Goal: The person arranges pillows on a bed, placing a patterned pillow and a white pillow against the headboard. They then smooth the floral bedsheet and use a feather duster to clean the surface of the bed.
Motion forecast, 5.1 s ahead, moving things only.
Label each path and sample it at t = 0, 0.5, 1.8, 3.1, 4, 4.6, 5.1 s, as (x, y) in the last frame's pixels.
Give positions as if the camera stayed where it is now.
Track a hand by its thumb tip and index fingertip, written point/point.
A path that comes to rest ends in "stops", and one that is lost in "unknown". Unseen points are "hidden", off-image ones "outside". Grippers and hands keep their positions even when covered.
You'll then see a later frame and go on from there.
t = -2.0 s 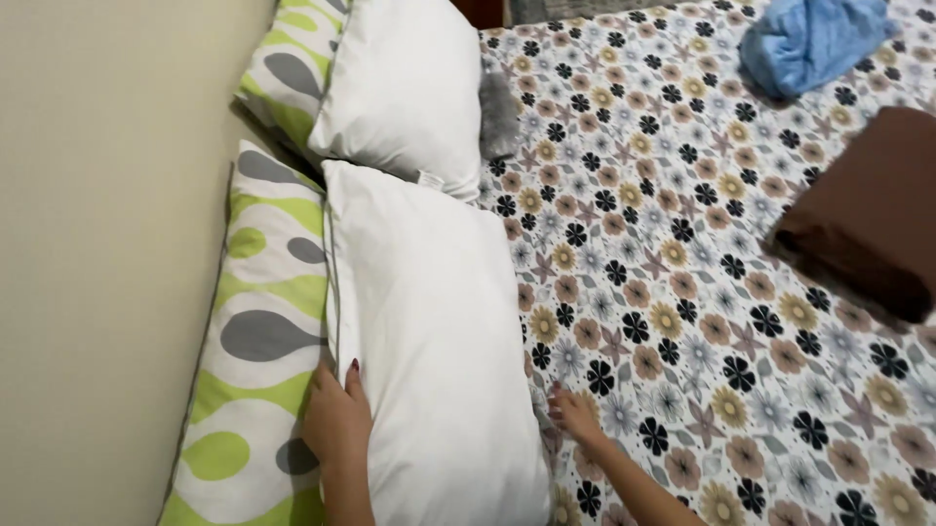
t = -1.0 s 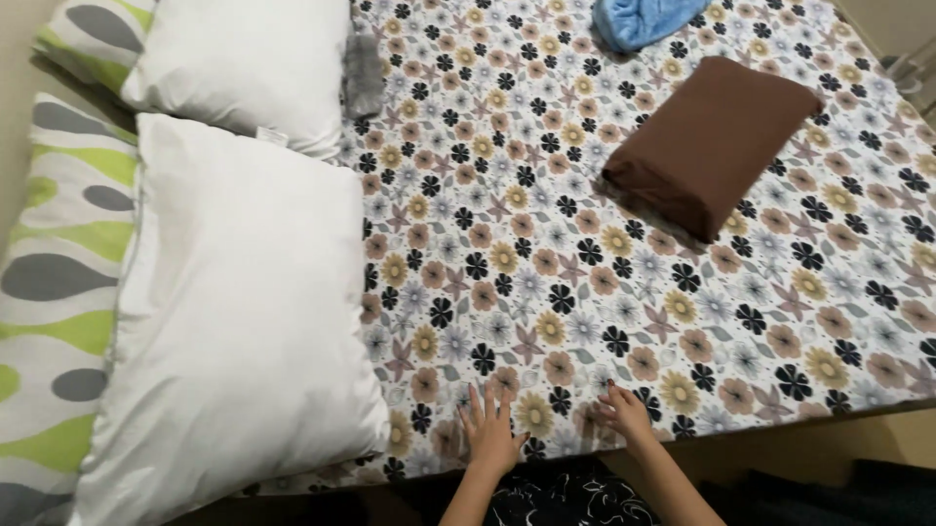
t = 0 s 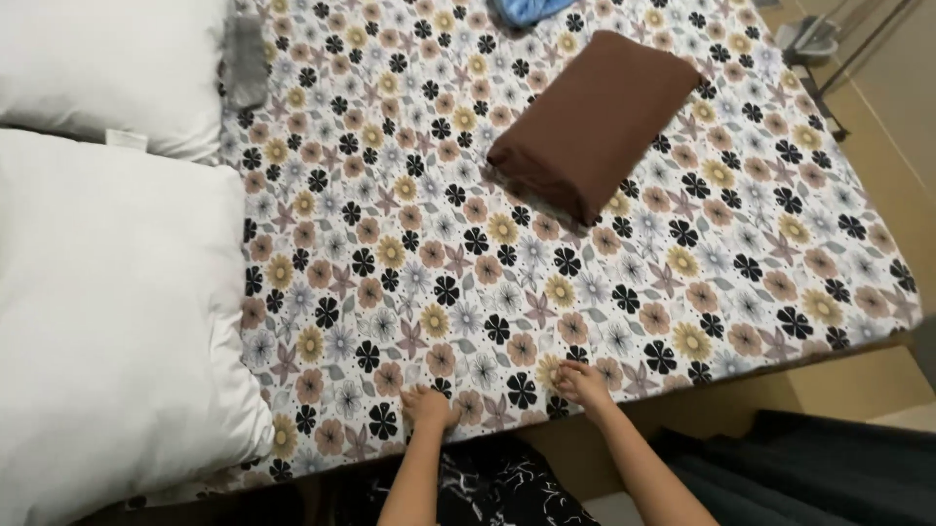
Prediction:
brown rectangular pillow: (592, 124) (592, 124) (592, 124) (592, 124) (603, 119) (594, 253) (521, 287)
left hand: (459, 405)/(415, 384) (451, 428)/(418, 385) (451, 424)/(419, 384) (531, 297)/(520, 298) (533, 300)/(527, 301) (498, 270)/(527, 276) (456, 338)/(450, 320)
right hand: (562, 368)/(559, 363) (563, 399)/(561, 390) (536, 395)/(532, 387) (607, 257)/(601, 260) (600, 168)/(595, 180) (653, 319)/(636, 317) (583, 362)/(579, 355)

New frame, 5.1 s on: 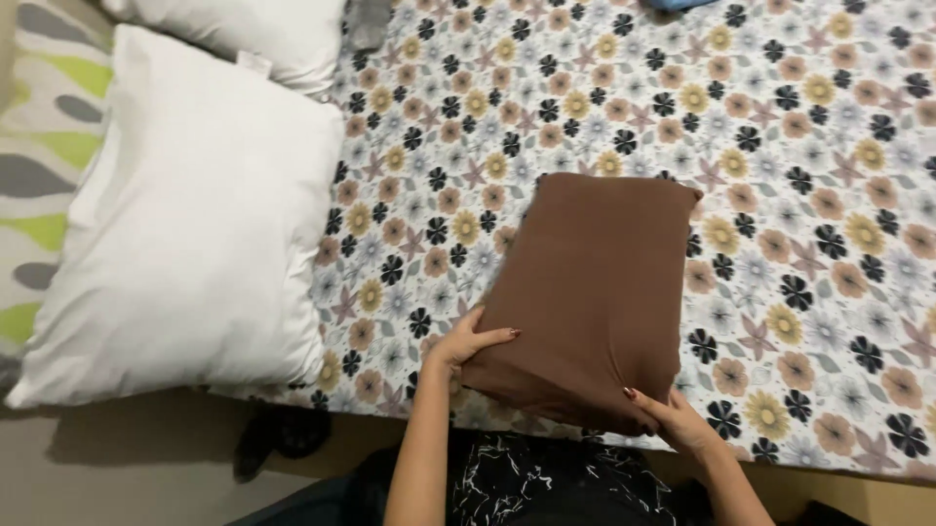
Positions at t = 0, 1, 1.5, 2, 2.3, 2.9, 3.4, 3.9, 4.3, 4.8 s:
brown rectangular pillow: (588, 297) (309, 87) (338, 108) (321, 102) (313, 102) (336, 129) stops
left hand: (509, 335)/(507, 312) (231, 141)/(172, 131) (282, 153)/(249, 159) (276, 147)/(237, 140) (265, 144)/(234, 131) (471, 317)/(455, 263) (608, 404)/(599, 351) (673, 405)/(674, 350) (710, 390)/(722, 331) (842, 411)/(842, 352)
right hand: (634, 395)/(631, 386) (351, 185)/(379, 170) (362, 200)/(377, 201) (363, 208)/(381, 187) (409, 282)/(413, 278) (536, 311)/(531, 303) (640, 394)/(632, 368) (685, 403)/(679, 371) (745, 360)/(737, 335) (882, 405)/(864, 390)

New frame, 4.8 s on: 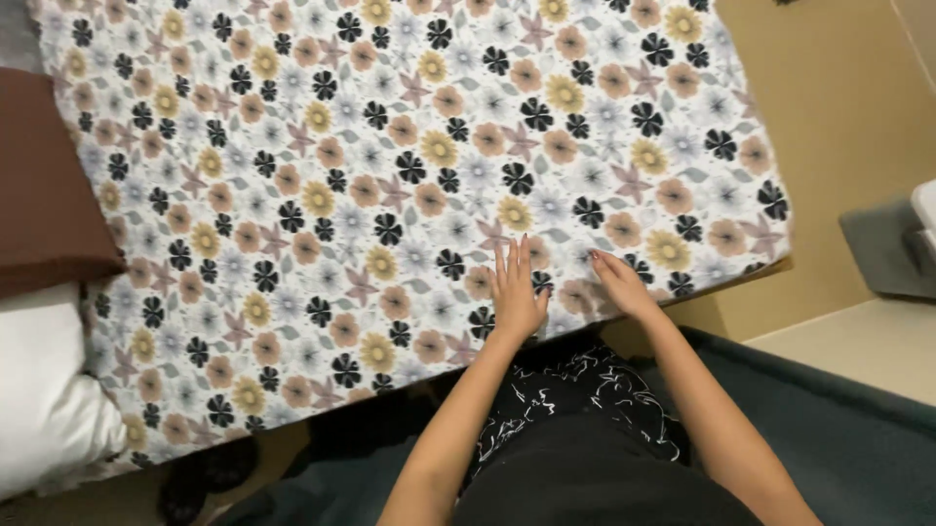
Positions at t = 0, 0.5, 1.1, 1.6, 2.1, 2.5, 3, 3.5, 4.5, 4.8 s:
left hand: (549, 288)/(525, 237) (644, 272)/(622, 215) (712, 209)/(697, 148) (889, 177)/(847, 128) (882, 110)/(850, 73) outside outside outside outside outside
right hand: (595, 263)/(592, 252) (662, 217)/(650, 206) (739, 169)/(718, 167) (872, 132)/(840, 126) (889, 103)/(863, 88) outside outside outside outside outside

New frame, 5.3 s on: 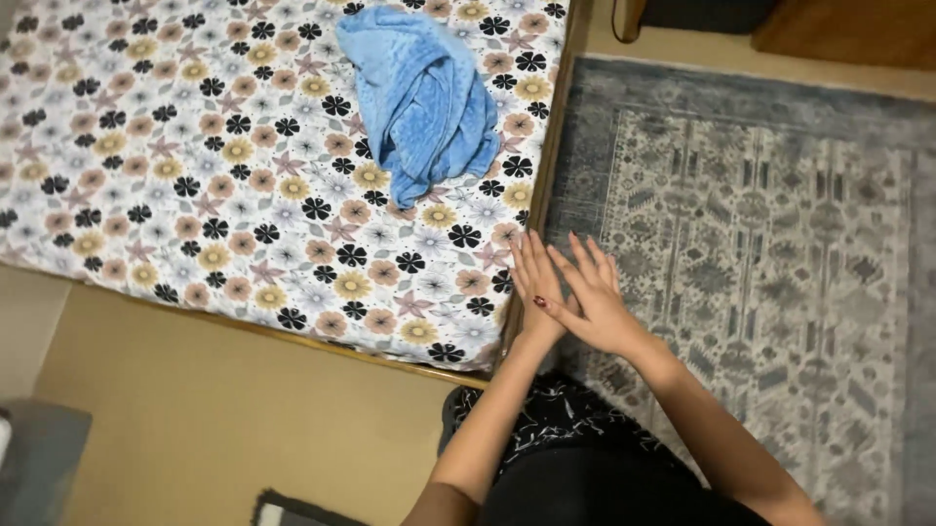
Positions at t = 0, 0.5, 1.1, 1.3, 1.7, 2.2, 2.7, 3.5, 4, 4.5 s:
left hand: (585, 280)/(531, 236) (603, 194)/(551, 158) outside outside outside outside outside outside outside outside
right hand: (544, 305)/(554, 250) (607, 204)/(603, 151) outside outside outside outside outside outside outside outside

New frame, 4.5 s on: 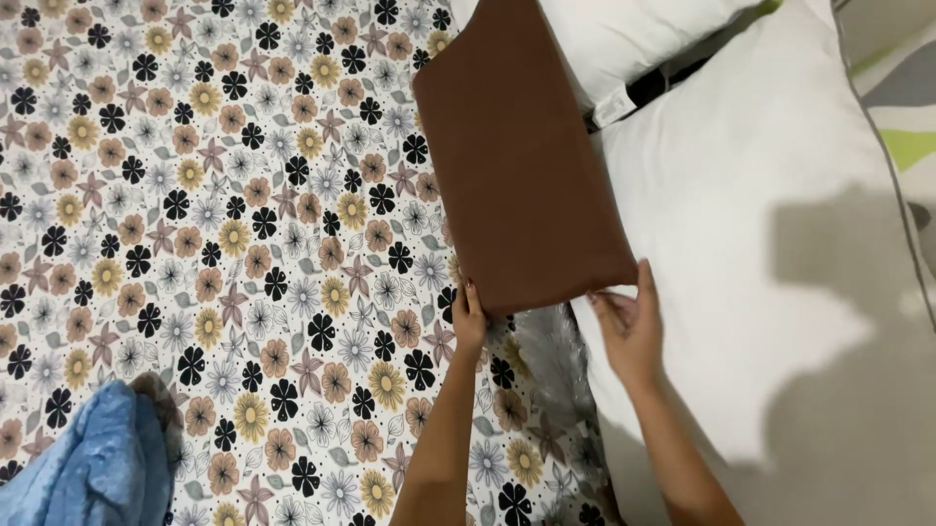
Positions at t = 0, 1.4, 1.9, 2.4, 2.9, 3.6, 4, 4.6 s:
brown rectangular pillow: (522, 164) (520, 295) stops
gray feather duster: (556, 373) (561, 406) (511, 417) outside (546, 468) (345, 505) (504, 496) (464, 448)
blue fleece blanket: (97, 465) (97, 465) (97, 465) (97, 465) (97, 465) (113, 468) (128, 457) outside
left hand: (471, 285)/(468, 279) outside/(349, 513) outside outside outside outside outside outside
right hand: (600, 303)/(646, 260) outside outside outside outside outside outside outside

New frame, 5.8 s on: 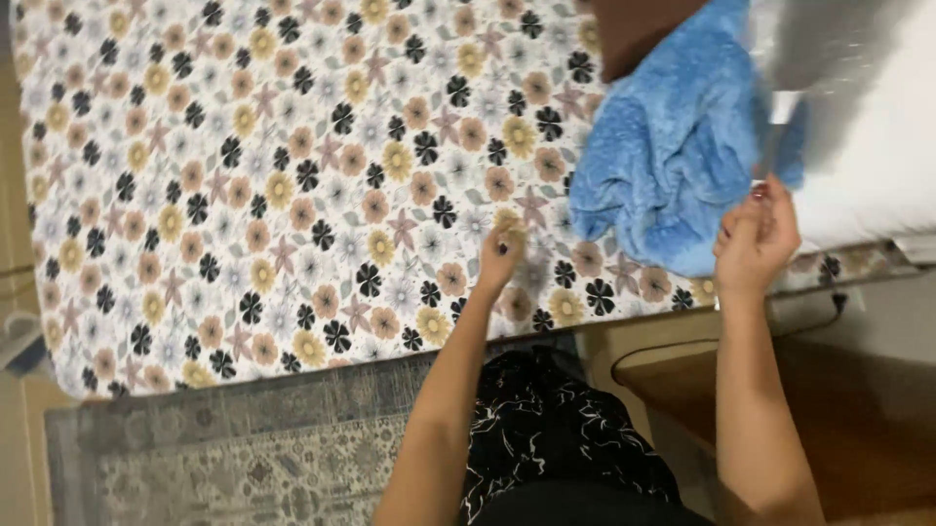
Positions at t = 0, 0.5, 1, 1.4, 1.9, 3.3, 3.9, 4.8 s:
gray feather duster: (804, 37) (401, 195) (304, 189) (219, 272) (399, 115) (311, 177) (545, 53) (308, 147)
left hand: (522, 242)/(505, 220) (342, 388)/(305, 387) (287, 405)/(244, 416) (291, 339)/(269, 328) (287, 349)/(261, 334) (385, 315)/(345, 301) (371, 328)/(346, 307) (220, 370)/(190, 343)
right hand: (754, 199)/(766, 173) (470, 302)/(477, 321) (407, 298)/(400, 288) (331, 329)/(328, 327) (427, 230)/(427, 235) (392, 288)/(385, 283) (521, 179)/(516, 176) (340, 268)/(339, 261)

